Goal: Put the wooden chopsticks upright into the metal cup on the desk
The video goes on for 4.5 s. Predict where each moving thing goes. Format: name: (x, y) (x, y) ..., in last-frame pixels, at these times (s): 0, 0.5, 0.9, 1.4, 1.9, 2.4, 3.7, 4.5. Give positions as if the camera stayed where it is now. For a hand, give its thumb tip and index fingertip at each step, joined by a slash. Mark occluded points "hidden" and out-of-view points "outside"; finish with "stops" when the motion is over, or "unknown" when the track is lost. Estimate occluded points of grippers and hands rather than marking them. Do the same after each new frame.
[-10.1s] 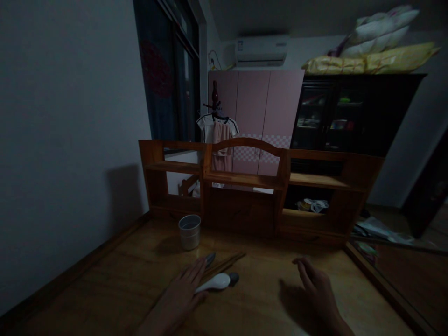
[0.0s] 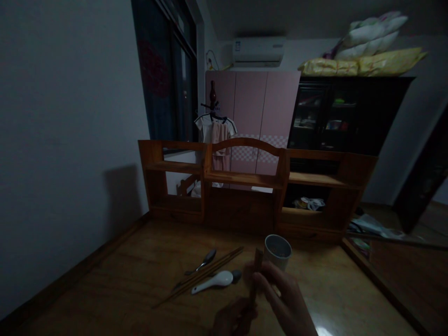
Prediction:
left hand: (254, 311)/(257, 309) (243, 299)/(249, 303) (193, 280)/(197, 272) (193, 282)/(195, 281) (192, 277)/(193, 277) (183, 278)/(188, 279) (251, 306)/(255, 298) (251, 312)/(252, 312)
right hand: (258, 276)/(250, 275) (260, 275)/(261, 288) (261, 275)/(264, 289) (261, 275)/(264, 289) (260, 276)/(263, 289) (259, 275)/(263, 290) (259, 279)/(262, 292) (254, 282)/(257, 290)

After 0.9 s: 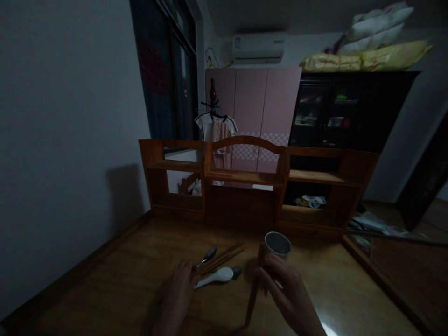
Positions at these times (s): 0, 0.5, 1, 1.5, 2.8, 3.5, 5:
left hand: (194, 276)/(198, 268) (194, 278)/(196, 276) (193, 273)/(194, 273) (184, 274)/(189, 274) (250, 300)/(254, 293) (250, 306)/(251, 307) (182, 270)/(191, 269)
right hand: (260, 270)/(263, 284) (260, 271)/(262, 284) (258, 271)/(261, 284) (258, 271)/(262, 285) (258, 274)/(260, 287) (252, 277)/(256, 285) unknown

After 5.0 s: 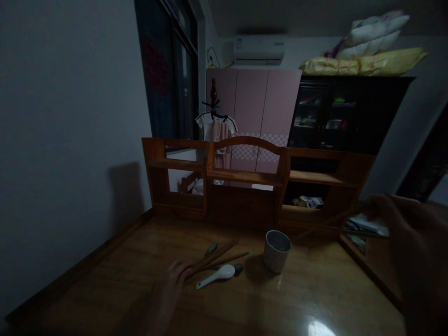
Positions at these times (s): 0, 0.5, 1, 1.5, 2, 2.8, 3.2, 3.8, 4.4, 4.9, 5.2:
bunch of wooden chopsticks: (208, 262) (208, 262) (208, 262) (208, 262) (208, 262) (208, 262) (208, 262) (207, 259) (201, 256) (212, 254) (217, 247)
left hand: (186, 266)/(195, 265) (174, 289)/(191, 276) (174, 292)/(193, 276) (173, 292)/(194, 276) (175, 293)/(194, 278) (175, 291)/(194, 278) (175, 293)/(195, 278) (174, 293)/(194, 277) (174, 282)/(189, 270) (219, 255)/(223, 250) (221, 247)/(223, 247)

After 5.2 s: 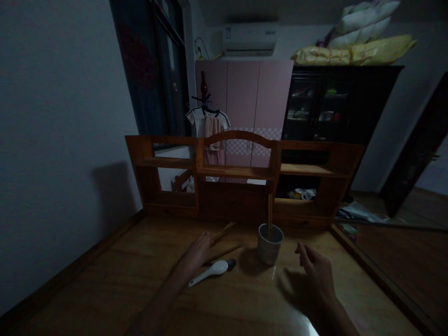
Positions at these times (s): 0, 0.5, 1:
bunch of wooden chopsticks: (209, 244) (209, 221) (246, 272)
left hand: (213, 243)/(215, 244) (207, 231)/(213, 234) (244, 302)/(249, 278)
right hand: (300, 247)/(297, 254) (304, 245)/(301, 252) (245, 281)/(244, 270)

